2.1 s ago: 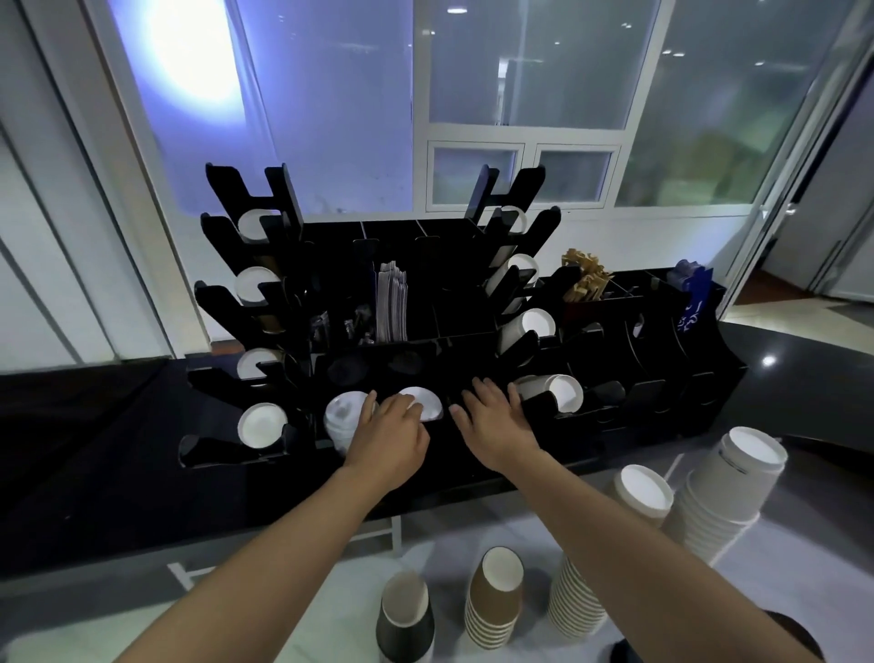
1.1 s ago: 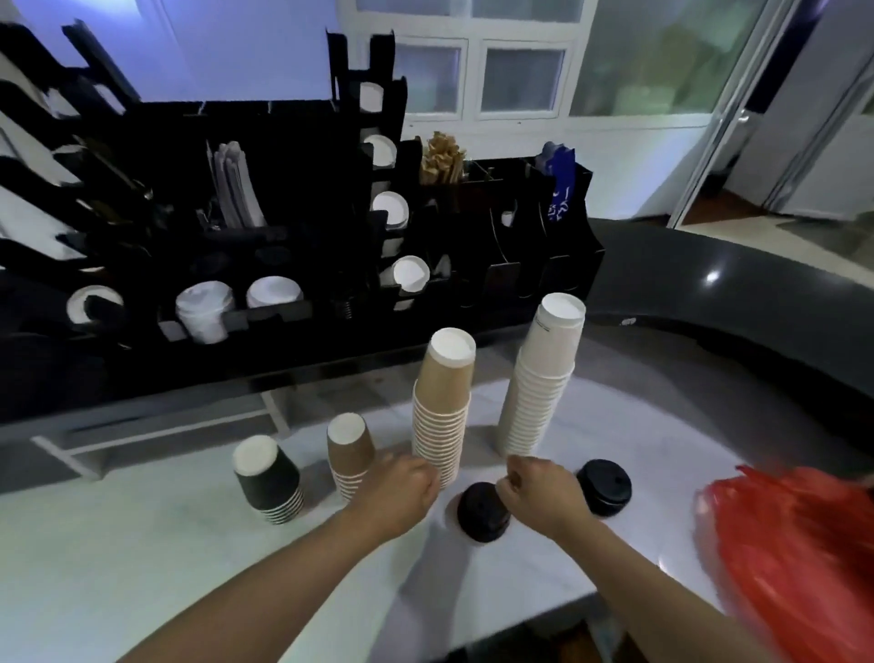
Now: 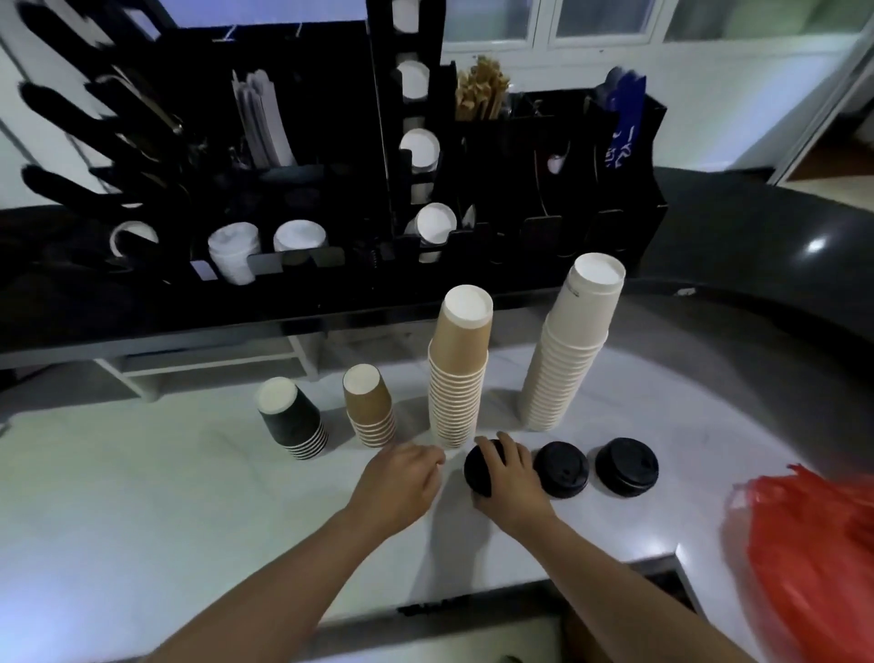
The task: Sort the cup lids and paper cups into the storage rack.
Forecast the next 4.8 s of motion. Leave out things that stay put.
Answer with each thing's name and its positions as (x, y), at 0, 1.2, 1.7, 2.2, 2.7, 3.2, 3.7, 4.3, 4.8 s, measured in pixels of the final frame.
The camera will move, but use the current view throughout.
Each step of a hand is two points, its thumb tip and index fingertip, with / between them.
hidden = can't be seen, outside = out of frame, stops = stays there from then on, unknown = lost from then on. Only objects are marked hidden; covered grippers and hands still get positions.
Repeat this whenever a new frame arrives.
stack of black cup lids: (482, 468) (536, 176) (494, 206) hidden hidden hidden hidden hidden hidden
stack of black cup lids: (561, 469) (561, 469) (561, 469) (561, 469) (561, 469) (561, 469) (561, 469) (555, 467) (602, 421)
left hand: (434, 467)/(439, 466) (462, 230)/(478, 207) (460, 229)/(477, 206) (457, 226)/(476, 207) (458, 228)/(475, 208) (521, 261)/(535, 254) (549, 425)/(562, 411) (508, 470)/(517, 452) (560, 409)/(562, 398)
right hand: (477, 496)/(481, 440) (529, 203)/(534, 131) (497, 223)/(487, 171) (497, 251)/(481, 214) (506, 234)/(489, 220) (606, 190)/(602, 200) (603, 408)/(605, 407) (542, 490)/(548, 448) (582, 451)/(591, 400)

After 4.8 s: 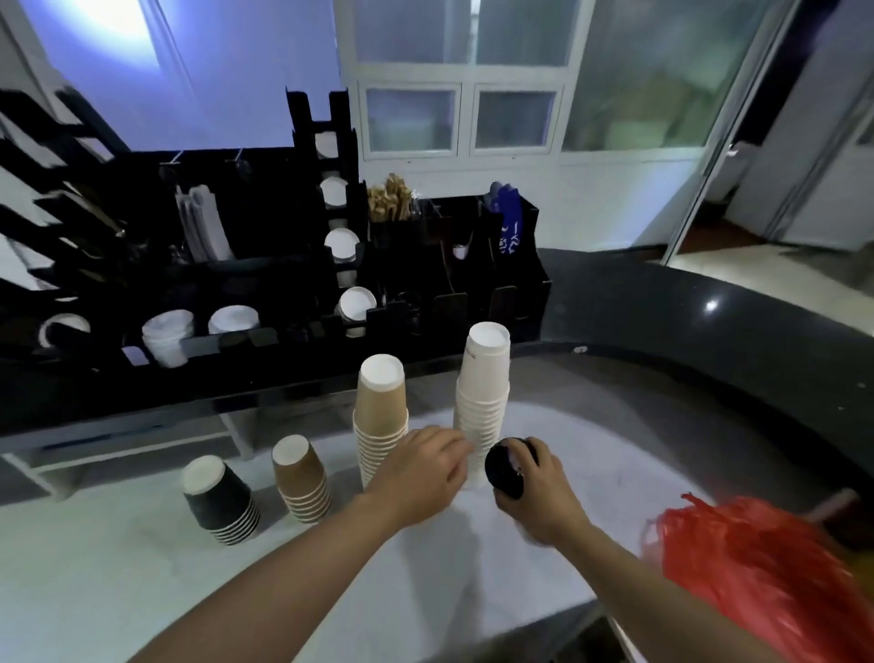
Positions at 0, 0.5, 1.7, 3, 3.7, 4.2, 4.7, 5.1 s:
stack of black cup lids: (507, 466) (551, 329) hidden hidden hidden hidden hidden (475, 305)
stack of black cup lids: (540, 499) (540, 499) hidden (546, 502) (559, 478) (557, 279) (539, 243) (533, 258)
left hand: (463, 457)/(468, 447) (461, 314)/(472, 304) (434, 320)/(444, 295) (518, 445)/(531, 427) (522, 486)/(533, 472) (514, 305)/(519, 289) (453, 319)/(462, 285) (452, 321)/(462, 287)
right hand: (498, 498)/(502, 449) (538, 359)/(547, 310) (473, 317)/(460, 294) (529, 529)/(538, 485) (542, 510)/(552, 463) (530, 322)/(541, 270) (519, 286)/(520, 244) (518, 293)/(514, 260)

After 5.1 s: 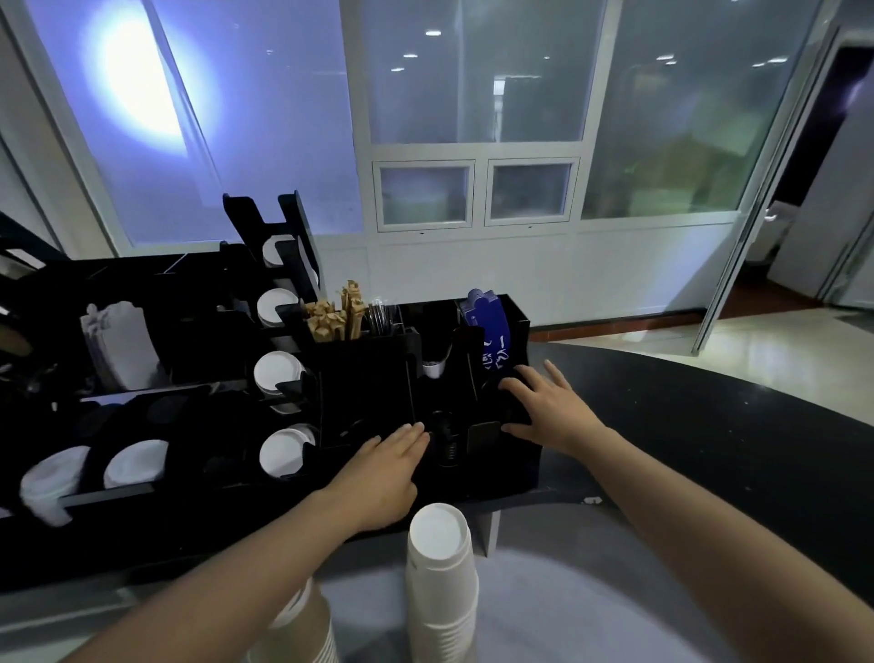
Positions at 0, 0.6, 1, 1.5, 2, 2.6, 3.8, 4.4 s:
tall stack of white paper cups: (442, 588) (442, 588) (442, 588) (442, 588) (435, 614) (477, 642) (450, 629) (454, 636)
short stack of white paper cups: hidden hidden hidden hidden hidden hidden (494, 505) (520, 488)
left hand: (408, 476)/(427, 424) (410, 474)/(427, 428) (418, 464)/(432, 433) (373, 485)/(344, 528) (383, 644)/outside outside/(468, 581) (491, 657)/(454, 577) outside/(448, 579)
right hand: (504, 428)/(500, 382) (510, 447)/(509, 422) (525, 423)/(508, 406) (470, 457)/(459, 448) (400, 625)/(448, 540) (505, 556)/(506, 526) (449, 552)/(501, 508) (490, 537)/(532, 487)

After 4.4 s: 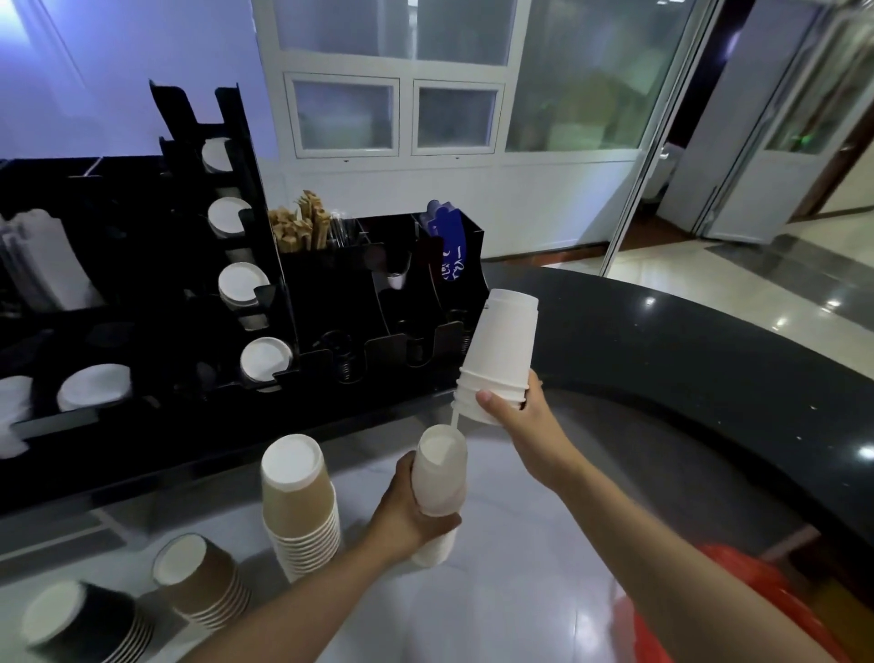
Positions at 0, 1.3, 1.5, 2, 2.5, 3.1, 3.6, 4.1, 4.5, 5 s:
tall stack of white paper cups: (438, 489) hidden hidden hidden hidden (432, 496) (432, 496) (448, 482) (478, 515) (460, 503)
short stack of white paper cups: (497, 355) (232, 67) (212, 66) (211, 108) (217, 136) stops
left hand: (471, 520)/(430, 449) (194, 183)/(169, 149) (208, 239)/(199, 202) (196, 235)/(201, 210) (195, 232)/(200, 208) (374, 352)/(360, 378) (407, 443)/(414, 444) (434, 514)/(399, 468) (503, 525)/(482, 483) (490, 500)/(477, 487)
right hand: (476, 394)/(500, 362) (211, 13)/outside (185, 26)/outside (182, 104)/(221, 71) (205, 146)/(234, 106) (403, 264)/(413, 281) (459, 464)/(466, 458) (445, 456)/(467, 431) (492, 438)/(486, 427) (471, 425)/(468, 422)

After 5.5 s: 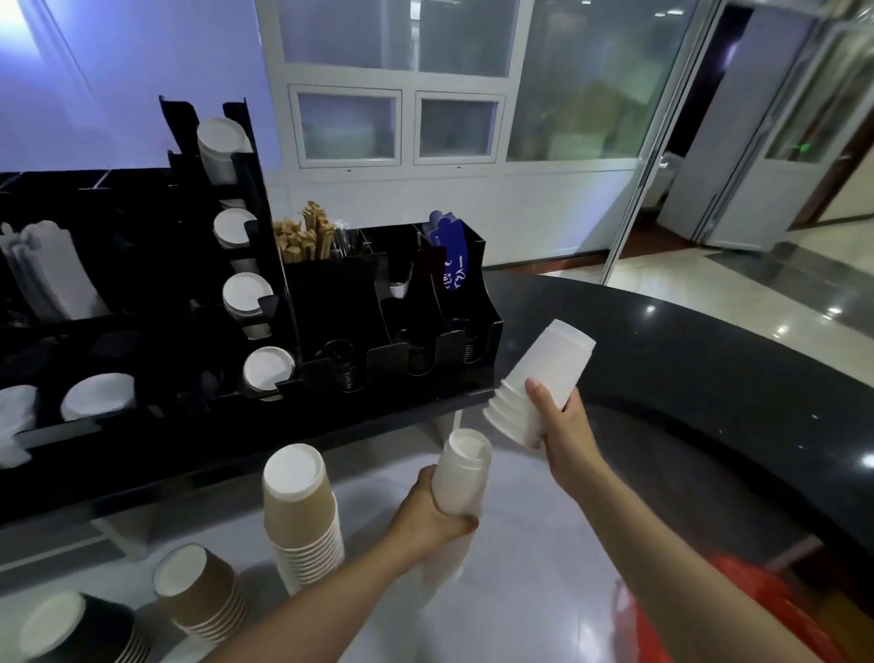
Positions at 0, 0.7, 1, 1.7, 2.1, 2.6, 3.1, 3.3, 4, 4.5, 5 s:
tall stack of white paper cups: (455, 503) (464, 505) (464, 505) (464, 505) (464, 505) (464, 505) (464, 505) (464, 505) (470, 506) (490, 489) (481, 472)
short stack of white paper cups: (541, 383) (512, 335) (426, 220) (221, 147) (215, 196) (222, 211) (229, 214) stops
left hand: (479, 524)/(452, 473) (464, 426)/(452, 393) (355, 288)/(357, 280) (194, 329)/(209, 290) (190, 325)/(212, 297) (195, 326)/(210, 297) (332, 347)/(316, 380) (403, 385)/(388, 410) (425, 521)/(430, 509) (499, 529)/(489, 503) (491, 504)/(482, 495)
right hand: (526, 382)/(537, 374) (511, 321)/(502, 325) (425, 195)/(422, 210) (206, 151)/(253, 123) (205, 205)/(237, 132) (230, 205)/(240, 216) (357, 264)/(355, 266) (439, 327)/(454, 343) (453, 506)/(473, 460) (491, 422)/(485, 423) (477, 429)/(480, 423)

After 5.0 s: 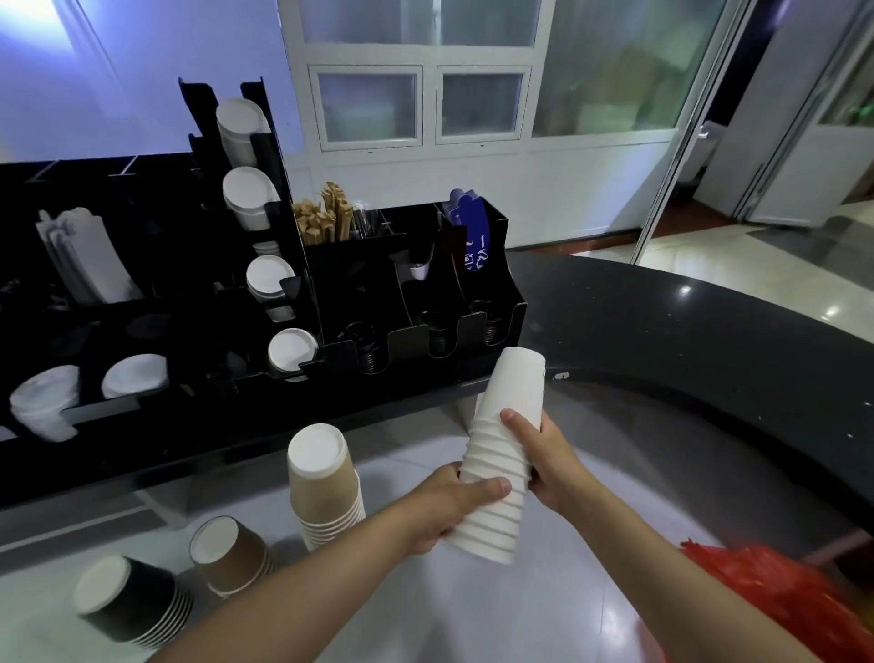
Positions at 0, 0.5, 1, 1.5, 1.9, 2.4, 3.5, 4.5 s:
tall stack of white paper cups: (501, 455) (495, 484) (494, 509) (489, 516) (489, 516) (489, 516) (489, 516) (475, 464)
short stack of white paper cups: (512, 399) (570, 387) (597, 414) (494, 274) (319, 166) (260, 239) (259, 268) (259, 268)
left hand: (511, 487)/(503, 478) (509, 518)/(484, 468) (510, 538)/(488, 480) (457, 375)/(460, 368) (244, 294)/(259, 277) (219, 328)/(221, 272) (425, 394)/(415, 412) (442, 475)/(436, 482)
right hand: (498, 412)/(501, 406) (554, 384)/(570, 378) (587, 414)/(589, 404) (512, 245)/(478, 271) (314, 152)/(328, 155) (254, 267)/(276, 207) (456, 358)/(447, 365) (475, 473)/(472, 412)

